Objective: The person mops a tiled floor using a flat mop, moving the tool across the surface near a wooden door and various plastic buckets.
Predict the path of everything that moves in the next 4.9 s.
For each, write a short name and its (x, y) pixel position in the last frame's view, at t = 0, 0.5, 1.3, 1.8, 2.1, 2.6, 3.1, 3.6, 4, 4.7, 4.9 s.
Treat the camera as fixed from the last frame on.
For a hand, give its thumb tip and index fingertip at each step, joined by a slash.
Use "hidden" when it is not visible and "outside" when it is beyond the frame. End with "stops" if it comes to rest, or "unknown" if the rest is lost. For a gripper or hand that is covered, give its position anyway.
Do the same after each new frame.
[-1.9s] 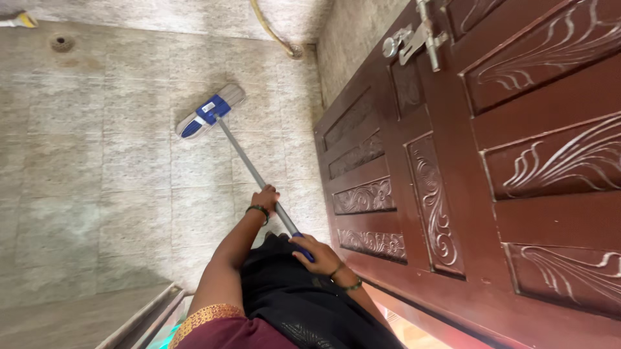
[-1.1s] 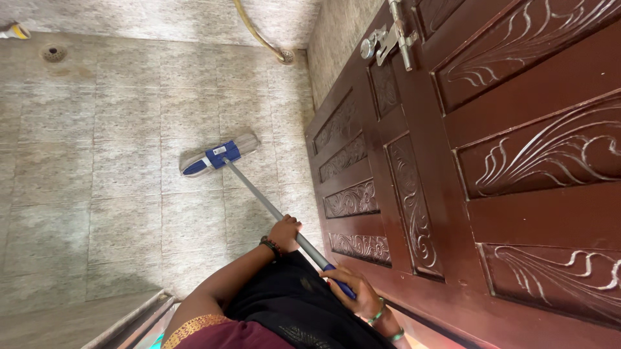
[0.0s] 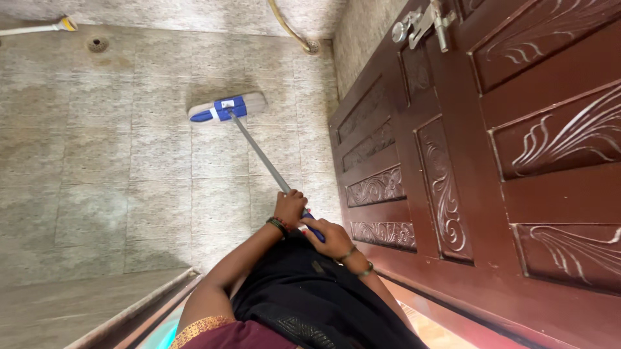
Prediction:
flat mop with blue head and gray handle: (232, 113) (243, 141) (227, 105) (239, 133) (256, 144) (242, 153) (213, 123) (208, 115) (235, 162) (218, 188) (212, 182)
left hand: (309, 217)/(303, 207) (324, 244)/(322, 238) (293, 198)/(294, 194) (314, 222)/(315, 214) (308, 225)/(302, 214) (317, 262)/(293, 245) (271, 233)/(257, 220) (237, 221)/(230, 206) (268, 307)/(254, 284) (244, 322)/(236, 323) (241, 294)/(232, 291)
right hand: (305, 231)/(302, 219) (330, 261)/(320, 244) (294, 217)/(289, 203) (320, 243)/(315, 222) (324, 263)/(320, 236) (298, 259)/(286, 233) (268, 238)/(261, 211) (293, 238)/(291, 224) (306, 262)/(298, 249) (253, 292)/(237, 281) (250, 291)/(234, 278)

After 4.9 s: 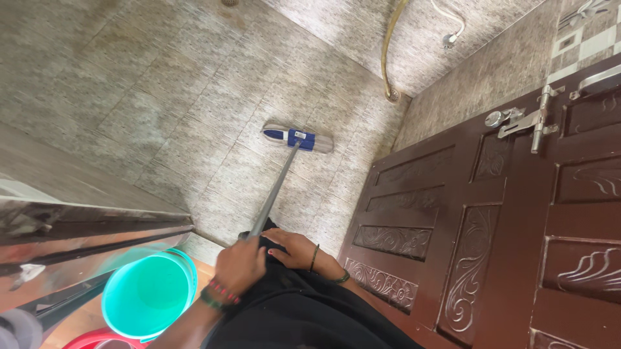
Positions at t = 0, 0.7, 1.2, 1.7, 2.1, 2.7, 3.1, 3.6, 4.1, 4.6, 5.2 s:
flat mop with blue head and gray handle: (298, 144) (298, 143) (297, 145) (310, 129) (314, 128) (299, 153) (314, 129) (327, 118) (318, 141) (340, 119) (343, 123)
left hand: (263, 251)/(255, 243) (257, 257)/(257, 243) (256, 269)/(251, 264) (286, 227)/(283, 222) (284, 237)/(282, 222) (257, 271)/(256, 261) (278, 230)/(275, 217) (292, 235)/(289, 219) (277, 274)/(277, 255) (297, 226)/(295, 215) (286, 241)/(288, 225)
right hand: (270, 253)/(263, 234) (272, 255)/(266, 228) (260, 265)/(243, 247) (283, 236)/(282, 208) (290, 239)/(287, 212) (266, 258)/(255, 245) (278, 231)/(272, 208) (292, 232)/(289, 203) (281, 261)/(271, 241) (295, 230)/(293, 198) (294, 239)/(290, 209)

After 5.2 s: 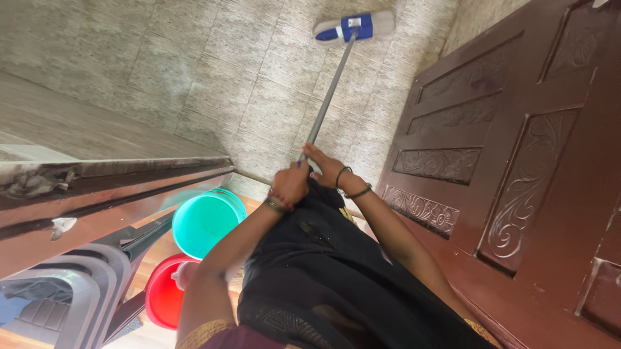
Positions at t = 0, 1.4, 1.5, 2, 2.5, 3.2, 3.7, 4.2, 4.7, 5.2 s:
flat mop with blue head and gray handle: (355, 33) (351, 44) (343, 57) (337, 56) (362, 29) (345, 73) (348, 60) (372, 30) (355, 74) (360, 67)
left hand: (304, 179)/(304, 163) (306, 178)/(303, 165) (296, 195)/(295, 176) (296, 175)/(291, 169) (328, 145)/(325, 135) (284, 193)/(279, 188) (304, 172)/(301, 163) (335, 143)/(329, 135) (298, 196)/(297, 189) (317, 181)/(319, 174)
right hand: (314, 176)/(305, 145) (315, 181)/(316, 148) (310, 182)/(308, 151) (300, 176)/(286, 152) (328, 164)/(329, 131) (303, 194)/(292, 174) (317, 177)/(310, 150) (324, 171)/(337, 137) (306, 179)/(298, 162) (319, 169)/(307, 155)

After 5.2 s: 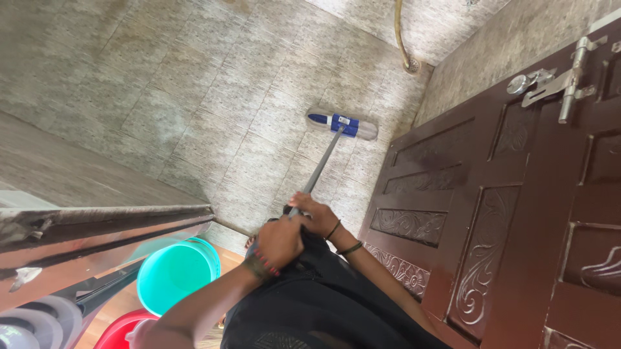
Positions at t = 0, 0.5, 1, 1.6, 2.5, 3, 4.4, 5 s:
flat mop with blue head and gray handle: (342, 130) (370, 112) (370, 97) (360, 109) (369, 97) (372, 102) (363, 107) (372, 85)
left hand: (296, 232)/(298, 225) (383, 231)/(370, 232) (367, 226)/(374, 214) (347, 270)/(349, 268) (357, 230)/(355, 229) (354, 241)/(353, 236) (349, 246)/(349, 243) (348, 209)/(349, 207)
right hand: (300, 219)/(290, 205) (380, 218)/(367, 217) (364, 246)/(363, 241) (351, 283)/(365, 274) (351, 255)/(364, 238) (354, 259)/(368, 251) (352, 268)/(366, 258) (339, 231)/(352, 215)

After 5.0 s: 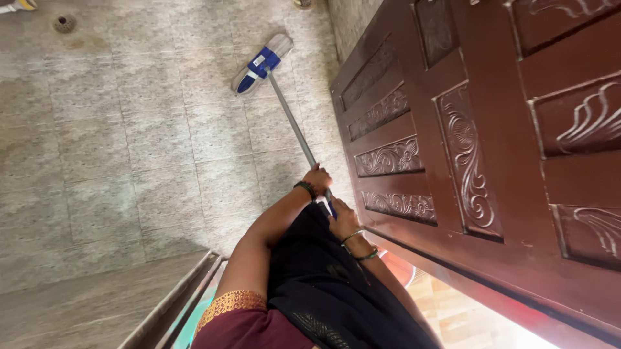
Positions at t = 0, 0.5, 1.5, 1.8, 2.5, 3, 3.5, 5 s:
flat mop with blue head and gray handle: (267, 69) (275, 115) (289, 111) (297, 137) (281, 113) (253, 60) (269, 85) (261, 115)
left hand: (326, 189)/(326, 186) (353, 235)/(347, 234) (348, 217)/(350, 211) (377, 242)/(372, 241) (360, 243)/(373, 242) (311, 185)/(311, 182) (326, 227)/(327, 222) (342, 228)/(339, 225)
right hand: (330, 216)/(332, 195) (363, 267)/(367, 246) (363, 239)/(365, 217) (400, 269)/(404, 251) (378, 267)/(386, 252) (316, 209)/(322, 191) (345, 256)/(351, 233) (369, 260)/(372, 239)

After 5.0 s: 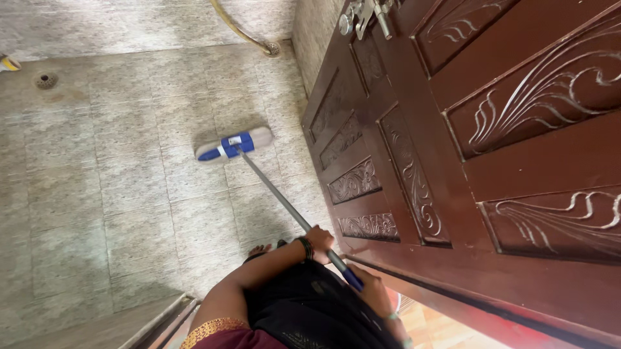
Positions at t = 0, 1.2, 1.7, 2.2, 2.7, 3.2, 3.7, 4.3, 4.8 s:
flat mop with blue head and gray handle: (240, 150) (212, 120) (224, 153) (206, 132) (204, 129) (210, 149) (216, 160) (189, 134) (194, 148)
left hand: (322, 255)/(320, 252) (293, 220)/(292, 219) (319, 248)/(319, 244) (304, 211)/(308, 209) (291, 196)/(290, 191) (310, 240)/(306, 233) (319, 240)/(319, 235) (276, 225)/(276, 222) (290, 231)/(287, 229)
right hand: (345, 284)/(349, 263) (312, 244)/(313, 228) (347, 268)/(349, 252) (321, 222)/(325, 211) (298, 212)/(302, 198) (330, 261)/(331, 244) (343, 250)/(341, 237) (294, 248)/(291, 233) (312, 255)/(306, 238)

